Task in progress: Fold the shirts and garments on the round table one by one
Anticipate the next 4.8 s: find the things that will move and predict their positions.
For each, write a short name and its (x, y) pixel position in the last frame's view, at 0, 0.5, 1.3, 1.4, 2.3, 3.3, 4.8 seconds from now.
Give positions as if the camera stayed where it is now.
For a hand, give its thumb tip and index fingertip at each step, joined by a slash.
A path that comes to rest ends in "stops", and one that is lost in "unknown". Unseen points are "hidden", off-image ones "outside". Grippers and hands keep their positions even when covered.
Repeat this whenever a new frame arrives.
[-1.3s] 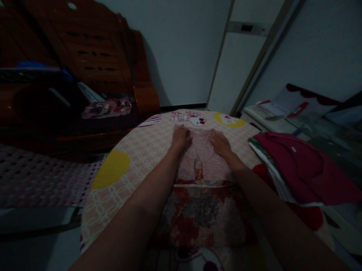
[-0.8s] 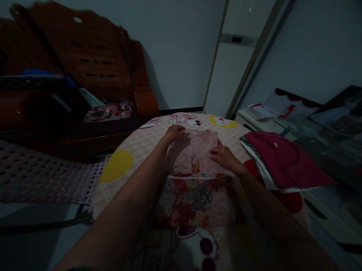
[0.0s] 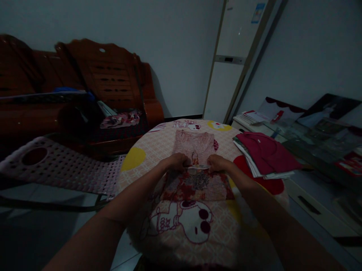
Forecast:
pink floral garment: (195, 167) (195, 167) (195, 156) (195, 156) (194, 157) (195, 155) (194, 159)
left hand: (183, 172)/(184, 166) (184, 168)/(183, 168) (184, 134)/(185, 133) (184, 136)/(185, 135) (178, 138)/(178, 133) (177, 144)/(178, 140) (173, 149)/(173, 148)
right hand: (211, 173)/(210, 170) (211, 169)/(212, 169) (207, 135)/(205, 135) (206, 136)/(205, 136) (210, 142)/(210, 134) (213, 148)/(213, 148) (223, 155)/(220, 157)

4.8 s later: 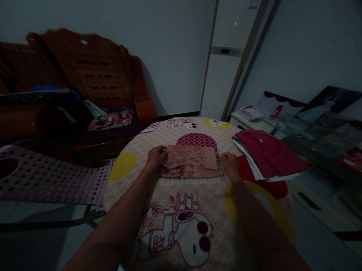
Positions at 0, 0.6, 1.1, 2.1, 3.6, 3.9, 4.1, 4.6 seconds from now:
left hand: (168, 152)/(168, 150) (170, 153)/(167, 151) (170, 155)/(168, 151) (184, 158)/(186, 149) (173, 155)/(174, 147) (170, 154)/(172, 147) (169, 152)/(169, 146) (168, 148)/(168, 148)
right hand: (222, 155)/(220, 158) (215, 159)/(215, 161) (217, 158)/(219, 161) (206, 159)/(205, 149) (209, 162)/(208, 152) (210, 162)/(208, 152) (210, 161)/(209, 152) (217, 155)/(214, 149)

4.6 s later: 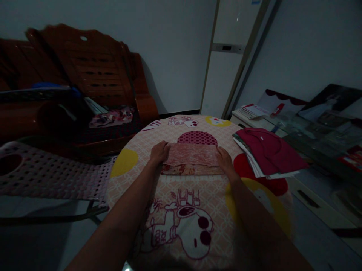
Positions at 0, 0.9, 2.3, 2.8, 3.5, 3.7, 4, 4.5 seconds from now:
pink floral garment: (192, 159) (216, 152) hidden (131, 152) (131, 152) (131, 152) hidden hidden
magenta shirt: (269, 152) (269, 152) (269, 150) (192, 150) (172, 162) (167, 159) (151, 157) (157, 172)
green plaid garment: hidden hidden hidden (272, 154) (263, 148) (262, 147) (261, 146) (205, 173)
left hand: (169, 145)/(169, 146) (195, 131)/(194, 130) unknown
right hand: (217, 153)/(215, 147) (246, 152)/(250, 151) (275, 160)/(278, 159) (192, 155)/(186, 153) (269, 155)/(268, 153) (272, 153)/(270, 154) (255, 146)/(251, 146) (232, 151)/(230, 151)

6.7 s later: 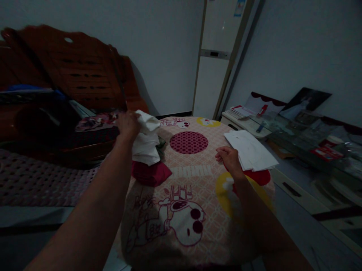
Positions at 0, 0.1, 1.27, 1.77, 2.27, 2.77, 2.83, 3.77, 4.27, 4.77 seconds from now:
white shirt with blue print: (146, 138) (149, 144) (130, 140) (130, 140) (130, 140) hidden hidden hidden hidden hidden
white shirt: (251, 150) (251, 150) (241, 144) (202, 157) (171, 149) (143, 143) (126, 141) (125, 144) (124, 147) (124, 147)
white shirt with black lettering: hidden hidden hidden (251, 151) (251, 151) (251, 151) (251, 151) (251, 151) (249, 149) (226, 143)
left hand: (139, 124)/(139, 121) (143, 135)/(141, 132) (160, 135)/(162, 120) unknown
right hand: (216, 149)/(216, 153) (223, 148)/(222, 151) (243, 145)/(240, 144) (218, 155)/(220, 154) (218, 156)/(221, 159) (218, 159)/(219, 162) (218, 160)/(219, 162) (223, 157)/(223, 159) (246, 161)/(246, 156) (225, 157)/(222, 156)

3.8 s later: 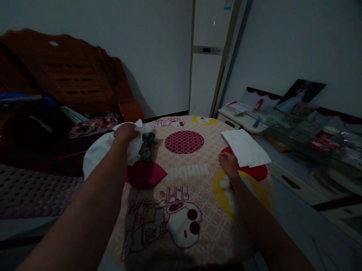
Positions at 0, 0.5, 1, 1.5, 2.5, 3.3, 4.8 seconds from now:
white shirt: (109, 158) (104, 166) stops
white shirt with black lettering: (246, 148) (245, 146) (219, 141) (169, 124) (116, 136) (108, 136) (108, 136)
gray and white shirt: hidden hidden (245, 147) (245, 147) (245, 147) (244, 146) (208, 164)
right hand: (220, 155)/(219, 157) (243, 157)/(243, 153) (220, 154)/(218, 154) (219, 154)/(217, 157) (215, 157)/(214, 159) (239, 157)/(238, 155) unknown

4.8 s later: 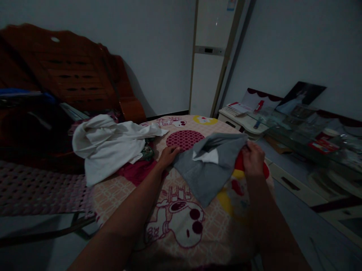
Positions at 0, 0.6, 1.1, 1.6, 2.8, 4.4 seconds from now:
gray and white shirt: (210, 164) (209, 169) (209, 169) (206, 169) (211, 164) (204, 158)
left hand: (180, 149)/(180, 155) (192, 158)/(196, 156) (206, 164)/(208, 164) (197, 158)/(193, 162) (200, 161)/(199, 160) (175, 147)/(171, 142)

